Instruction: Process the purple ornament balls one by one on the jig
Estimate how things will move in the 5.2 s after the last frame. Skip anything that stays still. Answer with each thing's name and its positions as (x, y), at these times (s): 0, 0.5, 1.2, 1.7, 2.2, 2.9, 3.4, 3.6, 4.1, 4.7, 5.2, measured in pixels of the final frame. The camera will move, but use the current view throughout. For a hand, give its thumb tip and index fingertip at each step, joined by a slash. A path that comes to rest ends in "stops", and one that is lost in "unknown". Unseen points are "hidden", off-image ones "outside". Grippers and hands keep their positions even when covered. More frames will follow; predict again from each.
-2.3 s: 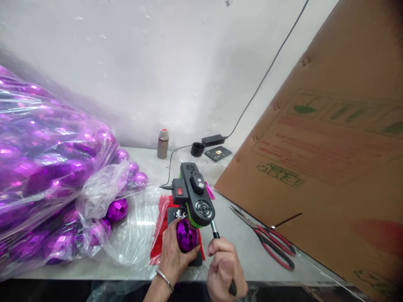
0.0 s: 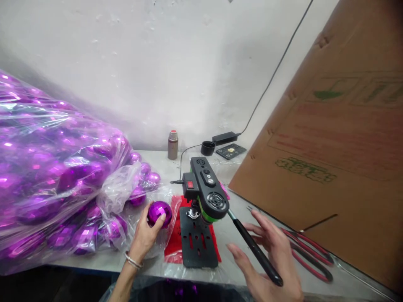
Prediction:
purple faceted ornament ball: (159, 215) (186, 228) (199, 237) (200, 239) (201, 238) (201, 236) (200, 235) (197, 246) hidden hidden hidden
purple faceted ornament ball: (137, 195) (137, 195) (137, 195) (137, 195) (137, 195) (137, 195) (137, 195) (137, 195) (140, 196) (163, 212) (191, 230)
black-handled drill press lever: (257, 250) (263, 249) (262, 262) (253, 260) (254, 263) (253, 263) (256, 253) (258, 250) (249, 257) (253, 258) (257, 252)
left hand: (162, 211)/(155, 202) (191, 229)/(178, 215) (208, 250)/(194, 219) (206, 249)/(194, 223) (207, 249)/(195, 223) (207, 245)/(196, 220) (207, 244)/(195, 218) (207, 262)/(190, 228) (145, 196)/(136, 189) (157, 205)/(156, 201) (195, 239)/(181, 217)
right hand: (231, 239)/(254, 213) (248, 220)/(233, 231) (245, 230)/(234, 244) (252, 238)/(239, 260) (248, 241)/(233, 262) (249, 241)/(232, 260) (248, 224)/(238, 254) (253, 219)/(242, 253) (243, 234)/(234, 257) (246, 230)/(237, 255) (246, 220)/(239, 249)

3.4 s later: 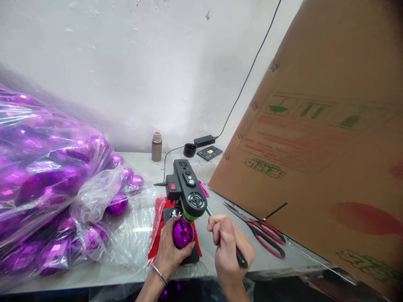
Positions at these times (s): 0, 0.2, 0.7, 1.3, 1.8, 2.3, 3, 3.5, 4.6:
purple faceted ornament ball: (183, 233) (181, 244) hidden hidden hidden hidden hidden hidden hidden
purple faceted ornament ball: (117, 204) (117, 204) (123, 201) (147, 215) (175, 230) (180, 233) (183, 237) stops
black-handled drill press lever: (229, 243) (230, 240) (225, 247) (227, 247) (230, 242) (229, 246) (227, 255) (227, 256) (227, 251)
left hand: (190, 241)/(179, 218) (189, 259)/(174, 228) (128, 200)/(118, 194) (141, 208)/(140, 204) (178, 238)/(165, 218) (187, 241)/(176, 219) (188, 245)/(176, 222) (188, 246)/(176, 222) (189, 244)/(179, 220)
right hand: (223, 218)/(214, 246) (226, 213)/(217, 245) (219, 228)/(211, 250) (221, 224)/(214, 247) (221, 215)/(215, 241) (219, 218)/(217, 243) (224, 231)/(213, 253) stops

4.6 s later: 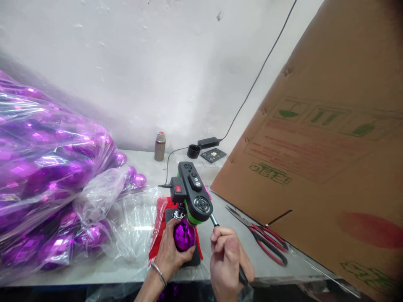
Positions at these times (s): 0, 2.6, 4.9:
purple faceted ornament ball: hidden (145, 205) outside
black-handled drill press lever: (231, 256) (232, 250) (233, 243)
left hand: (189, 245)/(180, 221) (153, 202)/(138, 196) (187, 287)/(184, 270)
right hand: (228, 238)/(215, 255) (222, 231)/(215, 254) unknown

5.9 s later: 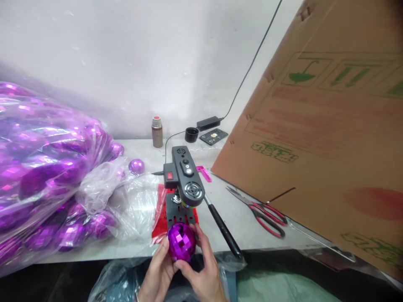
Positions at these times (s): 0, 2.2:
left hand: (167, 239)/(176, 232) (96, 173)/(105, 168)

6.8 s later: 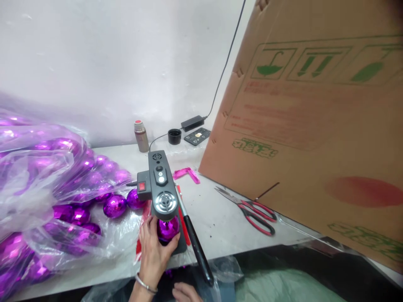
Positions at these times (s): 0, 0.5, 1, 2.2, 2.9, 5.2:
purple faceted ornament ball: (135, 200) (135, 200) (135, 200) (135, 200) (135, 200) (142, 233)
black-handled drill press lever: (198, 250) (198, 250) (201, 254) (204, 255) (204, 245) (202, 242)
left hand: (174, 231)/(159, 215) (178, 234)/(163, 214) (180, 233)/(165, 213) (179, 233)/(167, 213) (178, 233)/(166, 212) (134, 232)/(142, 222)

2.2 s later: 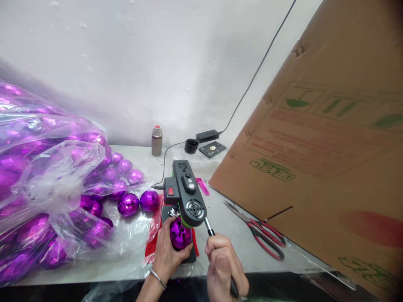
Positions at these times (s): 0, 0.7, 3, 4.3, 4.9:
purple faceted ornament ball: (149, 200) (149, 200) (154, 234) (171, 233) (177, 234)
black-handled drill press lever: (224, 265) (231, 255) (224, 253) stops
left hand: (187, 241)/(175, 219) (187, 241)/(175, 217) (146, 233)/(152, 224) (176, 241)/(170, 217) (181, 244)/(173, 217)
right hand: (217, 252)/(207, 268) (219, 234)/(211, 247) unknown

